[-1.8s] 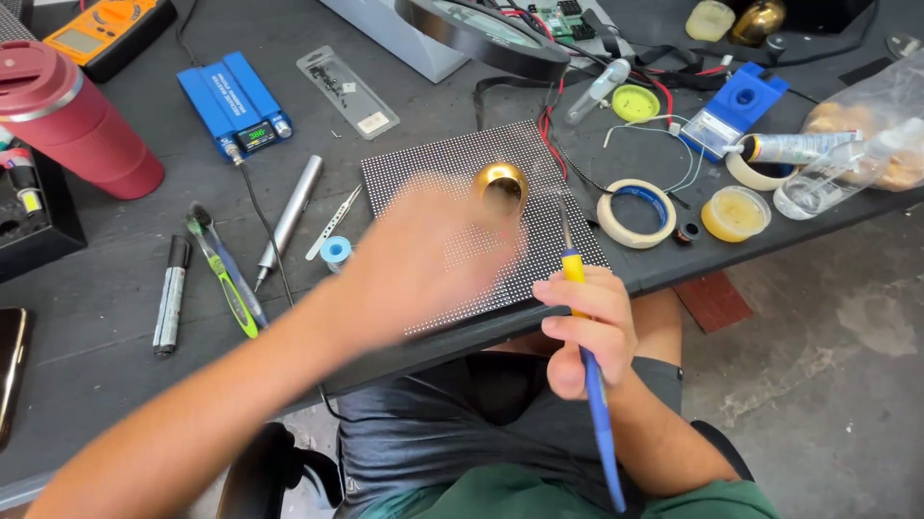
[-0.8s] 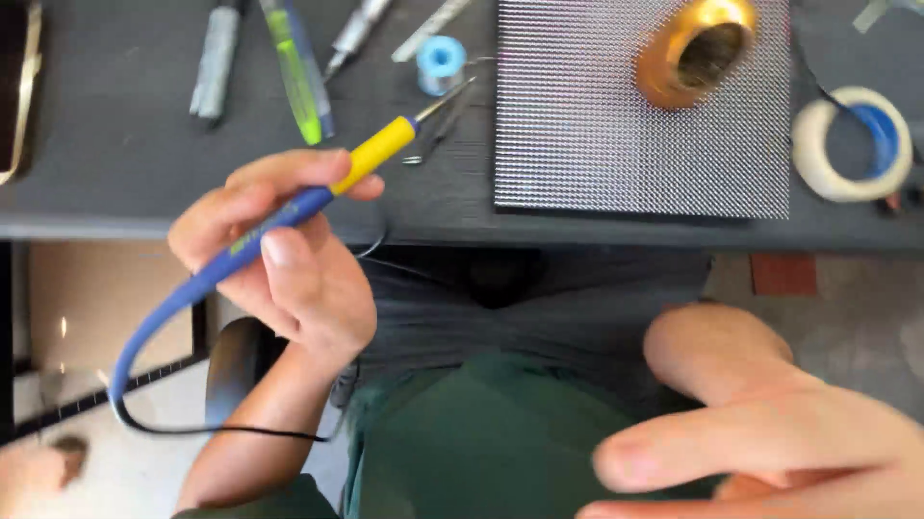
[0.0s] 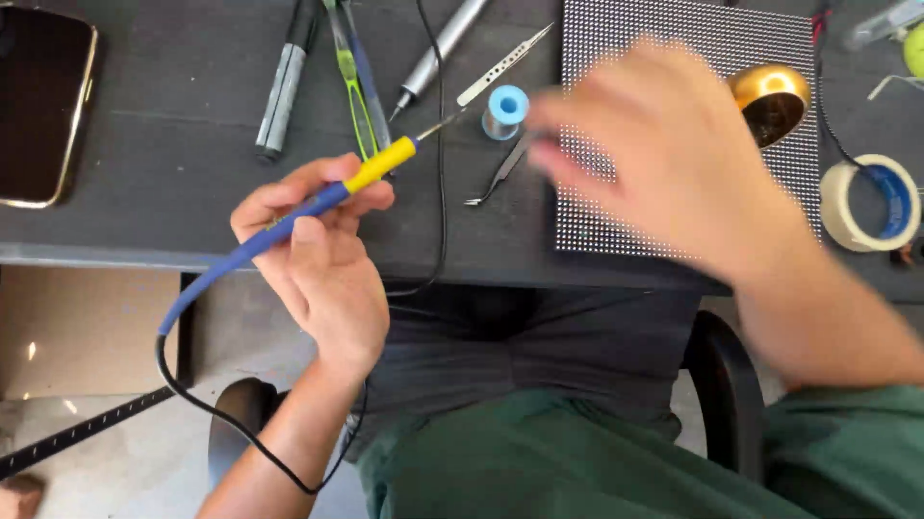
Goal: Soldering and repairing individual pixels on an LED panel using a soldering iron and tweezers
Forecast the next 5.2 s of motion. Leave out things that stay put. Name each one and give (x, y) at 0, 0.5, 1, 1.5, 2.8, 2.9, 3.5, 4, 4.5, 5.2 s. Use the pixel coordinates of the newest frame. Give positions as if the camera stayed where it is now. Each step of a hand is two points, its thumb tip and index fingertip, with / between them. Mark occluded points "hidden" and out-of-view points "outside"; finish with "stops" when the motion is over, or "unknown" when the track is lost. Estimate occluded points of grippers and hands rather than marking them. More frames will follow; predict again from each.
blue and yellow soldering iron: (335, 193) (325, 206) (502, 217) (491, 228) (515, 257) stops
blue spool of solder wire: (504, 111) (522, 84) (693, 195) (669, 232) (700, 260) (700, 263) stops
left hand: (301, 217)/(293, 199) (287, 239)/(288, 214) (478, 254)/(476, 228) (460, 262)/(456, 238) (467, 272)/(474, 256) stops
right hand: (525, 166)/(534, 139) (517, 123)/(521, 71) (689, 197)/(699, 156) (647, 219)/(669, 199) (681, 195)/(668, 195) (683, 196)/(671, 195) stops

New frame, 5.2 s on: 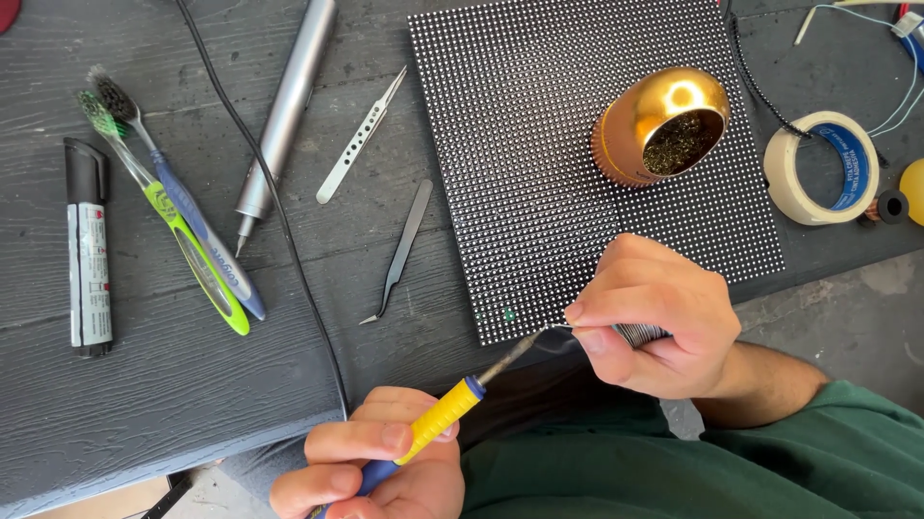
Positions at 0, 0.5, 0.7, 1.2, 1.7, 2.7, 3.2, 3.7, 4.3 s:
blue and yellow soldering iron: (400, 456) (340, 464) (311, 501) outside outside (415, 413) (450, 404) (446, 395) (448, 392)
blue spool of solder wire: (640, 334) (627, 278) (606, 228) (588, 208) (570, 188) stops
black curved tweezers: (404, 249) (404, 249) (404, 249) (404, 249) (369, 285) (648, 274) (659, 284) (630, 317) (608, 308)
left hand: (333, 517)/(347, 478) outside/(309, 488) outside outside outside (402, 453)/(449, 422) (458, 398)/(405, 452) (466, 395)/(406, 454) (461, 385)/(402, 442)
right hand: (587, 320)/(578, 314) (594, 307)/(590, 291) (556, 261)/(544, 248) (422, 322)/(373, 316) (345, 336)/(323, 344) (524, 297)/(502, 290) (530, 284)/(520, 281) (502, 307)/(486, 282) (468, 313)/(453, 285)

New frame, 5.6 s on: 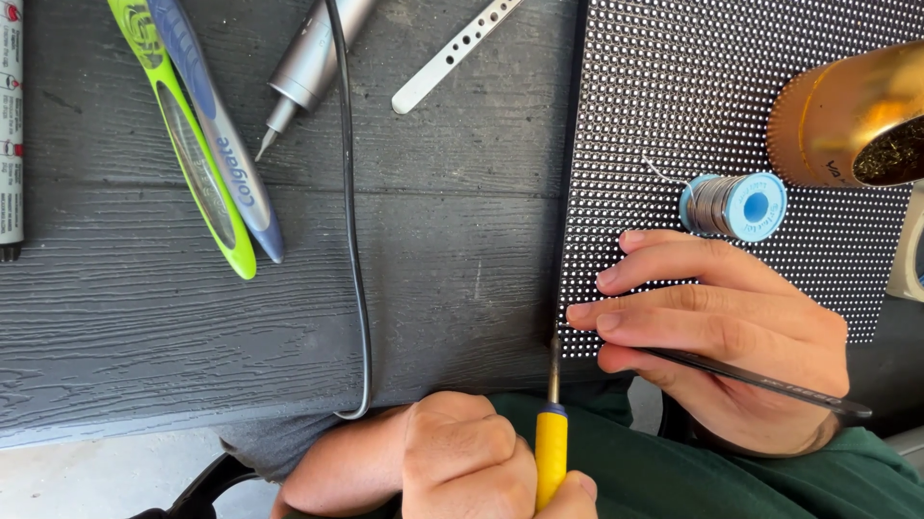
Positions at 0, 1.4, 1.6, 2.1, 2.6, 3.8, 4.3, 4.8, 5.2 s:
left hand: (569, 455)/outside (557, 455)/outside (555, 452)/outside (551, 460)/outside (544, 455)/outside (541, 464)/outside (552, 466)/outside (551, 472)/outside (557, 473)/outside

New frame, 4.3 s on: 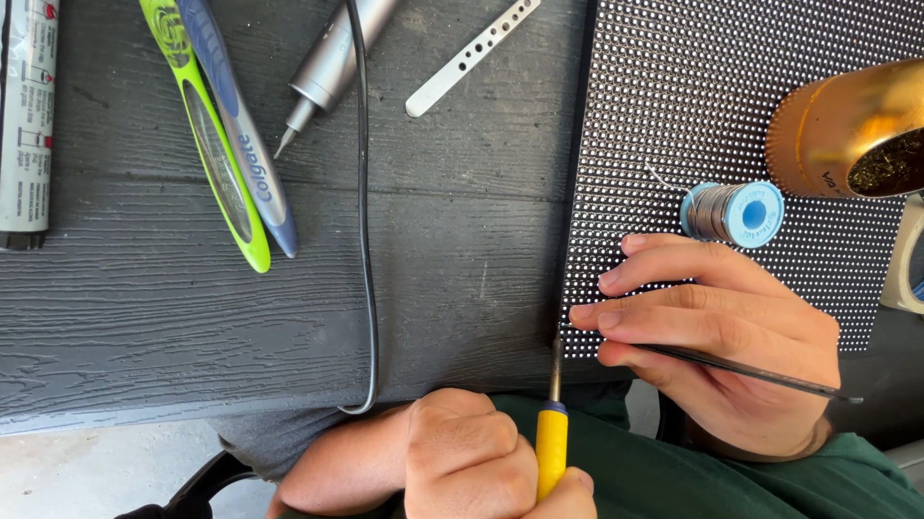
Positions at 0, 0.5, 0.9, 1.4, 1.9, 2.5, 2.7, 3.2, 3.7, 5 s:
blue and yellow soldering iron: (552, 448) (552, 449) (553, 450) (553, 450) (552, 453) (536, 455) (526, 452) (510, 475) outside outside
black curved tweezers: (732, 366) (733, 367) (733, 366) (733, 367) (732, 366) (729, 362) (730, 362) (735, 368) (733, 403) outside
gold soldering tip cleaner: (849, 131) (849, 131) (849, 131) (849, 131) (849, 131) (849, 131) (849, 131) (849, 131) (849, 131) outside
left hand: (564, 456)/(472, 518) (563, 462)/(473, 516) (569, 463)/(473, 514) (568, 456)/(471, 514) (566, 460)/(474, 517) (533, 451)/(553, 502) (541, 441)/(569, 489) outside/(552, 509) outside unknown
right hand: (600, 353)/(600, 320) (599, 354)/(598, 321) (597, 353)/(601, 321) (599, 352)/(598, 321) (602, 355)/(603, 323) (603, 353)/(604, 318) (603, 355)/(604, 323) (610, 366)/(610, 339) (625, 411)/(610, 389) outside

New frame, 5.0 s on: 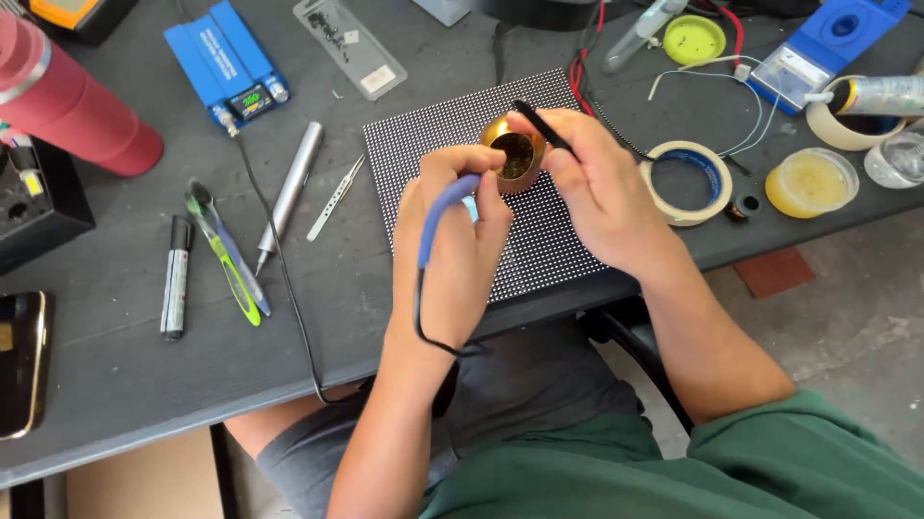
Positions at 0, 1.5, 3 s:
blue and yellow soldering iron: (462, 187) (918, 98) (893, 56)
black curved tweezers: (543, 127) outside (877, 200)
gold soldering tip cleaner: (513, 151) (649, 142) (611, 160)
left hand: (495, 181)/(497, 163) outside (608, 196)/(617, 92)
right hand: (555, 152)/(525, 116) outside (825, 205)/(828, 178)

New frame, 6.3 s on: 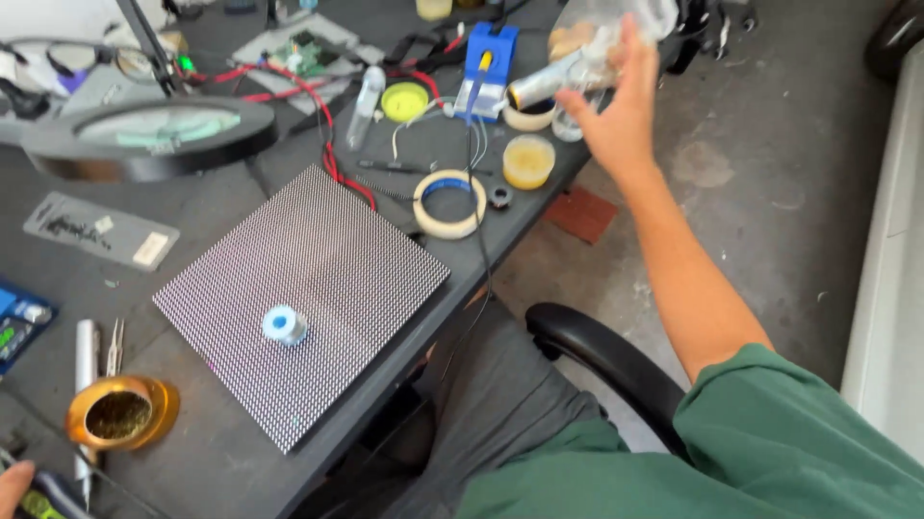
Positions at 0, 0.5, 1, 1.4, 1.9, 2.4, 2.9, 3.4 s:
green toothbrush: hidden hidden outside (56, 432) (125, 404) (135, 452) (141, 446) (148, 450)
clear spray bottle: (583, 98) (577, 213) outside outside outside outside outside outside
right hand: (560, 92)/(626, 22) (588, 191)/(627, 114) (471, 487)/(407, 434) outside/(345, 495) (332, 503)/(299, 429) outside/(227, 470) outside/(210, 483) outside/(217, 471)

